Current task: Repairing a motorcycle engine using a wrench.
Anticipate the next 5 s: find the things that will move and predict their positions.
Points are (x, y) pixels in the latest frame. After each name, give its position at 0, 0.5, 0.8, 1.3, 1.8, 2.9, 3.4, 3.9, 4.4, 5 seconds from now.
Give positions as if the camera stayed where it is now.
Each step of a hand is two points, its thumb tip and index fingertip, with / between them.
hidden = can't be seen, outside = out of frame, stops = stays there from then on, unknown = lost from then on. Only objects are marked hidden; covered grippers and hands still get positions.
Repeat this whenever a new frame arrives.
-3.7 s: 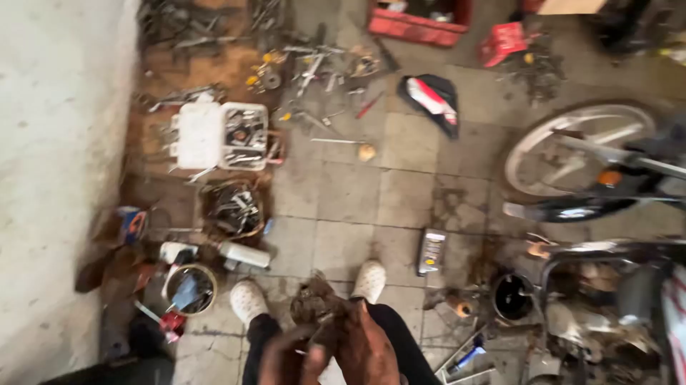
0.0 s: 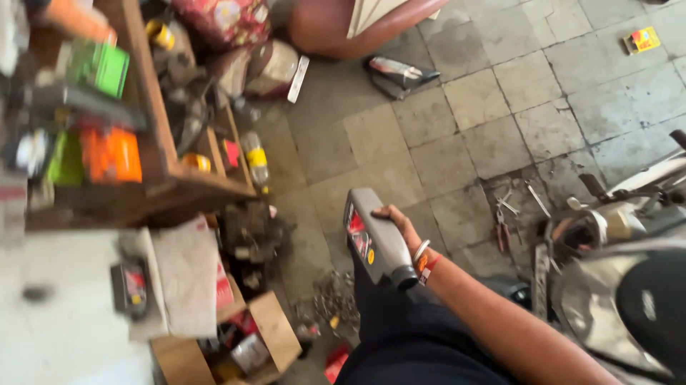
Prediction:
grey engine oil bottle: (377, 237) (382, 107) (418, 36) outside (536, 17) (482, 106) (468, 125) stops
dark greasy rag: hidden hidden hidden outside outside (573, 129) (572, 122) (569, 124) (568, 127) (564, 131)
red spark plug cap: hidden hidden hidden hidden hidden (536, 178) (536, 178) (536, 178) (538, 175) (521, 172)
right hand: (378, 210)/(364, 220) (397, 83)/(372, 92) (442, 20)/(417, 23) outside (545, 33)/(543, 23) (476, 95)/(475, 108) (463, 119)/(467, 131) (535, 165)/(530, 176) (549, 166)/(539, 171) (528, 167)/(524, 166)

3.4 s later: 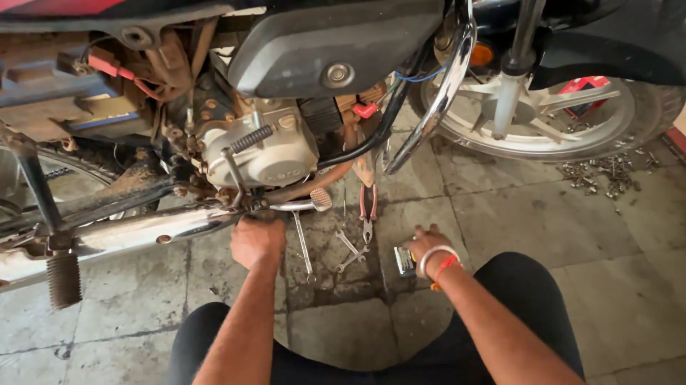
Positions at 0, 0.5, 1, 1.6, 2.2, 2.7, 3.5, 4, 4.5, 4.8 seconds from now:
dark greasy rag: (260, 216) (268, 214) (273, 205) (276, 204) (290, 233) (251, 270) (325, 323) (302, 299) (290, 262) (312, 274)
long ring wrench: (303, 245) (303, 245) (303, 245) (303, 245) (303, 245) (303, 245) (303, 245) (318, 249) (327, 275) (356, 249)
red spark plug cap: (366, 109) (366, 109) (369, 102) (385, 121) (405, 115) stops
kick-start lever with ribbed rubber grip: (250, 139) (250, 139) (250, 139) (250, 139) (261, 147) (233, 206) (204, 233) stops
left hand: (275, 220)/(260, 225) (276, 219)/(260, 225) (277, 216)/(262, 222) (279, 215)/(263, 220) (272, 196)/(256, 179) (244, 198)/(239, 205) (338, 322)/(332, 315) (316, 301)/(317, 294) (279, 248)/(291, 248) (309, 261)/(304, 249)
right hand: (422, 269)/(407, 250) (375, 116)/(365, 120) (362, 102)/(362, 113) (384, 118)/(381, 129) (401, 127)/(404, 115) (407, 146)/(415, 138) (342, 252)/(343, 251) (307, 246)/(317, 241) (323, 262)/(327, 275) (347, 250)/(354, 257)

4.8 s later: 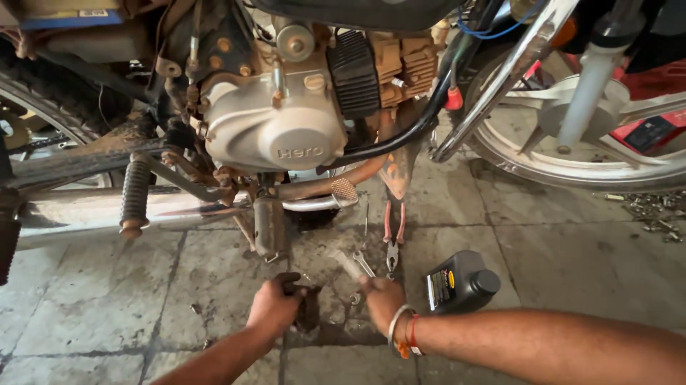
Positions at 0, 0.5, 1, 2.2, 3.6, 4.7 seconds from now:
dark greasy rag: (304, 306) (324, 321) stops
long ring wrench: (367, 282) (387, 162) (361, 128) (365, 132) (370, 140) (374, 141)
left hand: (301, 291)/(297, 275) (370, 244)/(365, 236) (325, 164)/(327, 177) (338, 239)/(329, 210) (335, 195)/(334, 213) (350, 212)/(345, 212)
right hand: (354, 283)/(362, 295) (397, 145)/(381, 166) (368, 112)/(352, 119) (270, 161)/(276, 173) (398, 105)/(379, 118) (392, 99)/(381, 118)

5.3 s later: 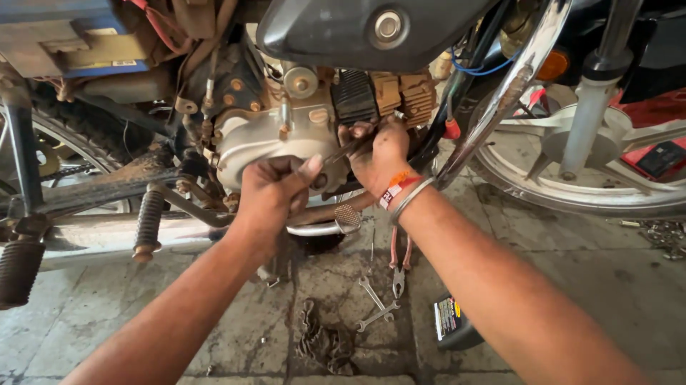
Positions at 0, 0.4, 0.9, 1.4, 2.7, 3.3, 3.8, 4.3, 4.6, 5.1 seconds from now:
long ring wrench: (352, 148) (363, 160) (371, 169) (352, 140) (374, 173) (376, 174) (382, 171) (393, 180) (376, 184) (364, 145)
left hand: (317, 162)/(317, 177) (340, 198)/(329, 206) (350, 233)/(349, 232) (321, 157)/(313, 167) (364, 244)/(325, 198) (354, 240)/(341, 205) (353, 254)/(346, 227) (356, 267)/(349, 244) (362, 253)/(358, 232) (352, 260)/(347, 239)
right hand: (391, 114)/(376, 125) (393, 116)/(378, 130) (394, 130)/(378, 145) (393, 113)/(378, 123) (395, 140)/(381, 148) (394, 136)/(386, 147) (403, 130)/(386, 148) (416, 135)/(396, 155) (414, 145)/(386, 162) (395, 107)/(395, 119)

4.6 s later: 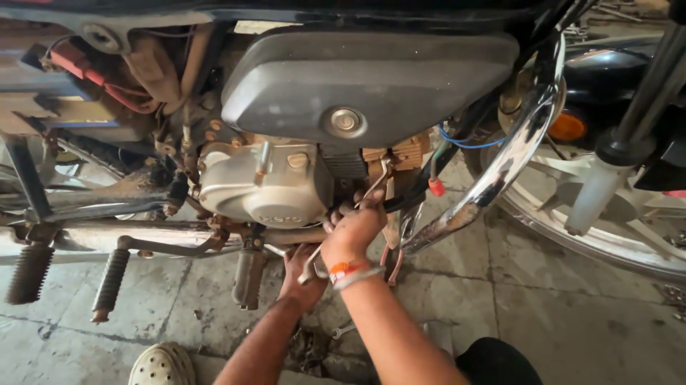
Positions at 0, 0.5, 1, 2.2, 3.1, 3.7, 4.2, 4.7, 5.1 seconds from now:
long ring wrench: (345, 219) (331, 192) (332, 196) (331, 211) (328, 217) (335, 221) (318, 215) (330, 217) (335, 214)
left hand: (334, 268)/(334, 248) (323, 273)/(323, 253) (318, 272)/(320, 254) (323, 274)/(315, 255) (320, 273)/(312, 248) stops
right hand: (385, 188)/(358, 200) (366, 158)/(361, 173) (359, 164)/(358, 176) (361, 174)/(352, 184) (357, 175)/(342, 193) (363, 186)/(344, 203) (350, 172)/(337, 187) (358, 173)/(341, 191) (357, 175)/(342, 195)

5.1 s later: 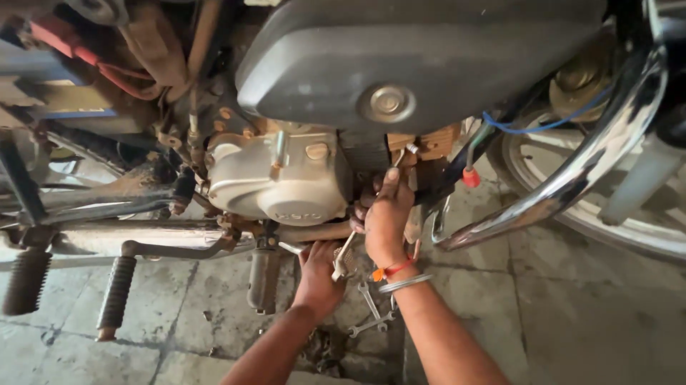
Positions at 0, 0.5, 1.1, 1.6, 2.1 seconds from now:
long ring wrench: (370, 212) (383, 207) hidden hidden hidden
left hand: (342, 272)/(340, 243) (330, 322)/(328, 273) outside outside (82, 175)/(61, 154)
right hand: (396, 167)/(378, 189) (407, 158)/(391, 168) (418, 193)/(422, 194) (372, 148)/(374, 146) (445, 151)/(443, 152)

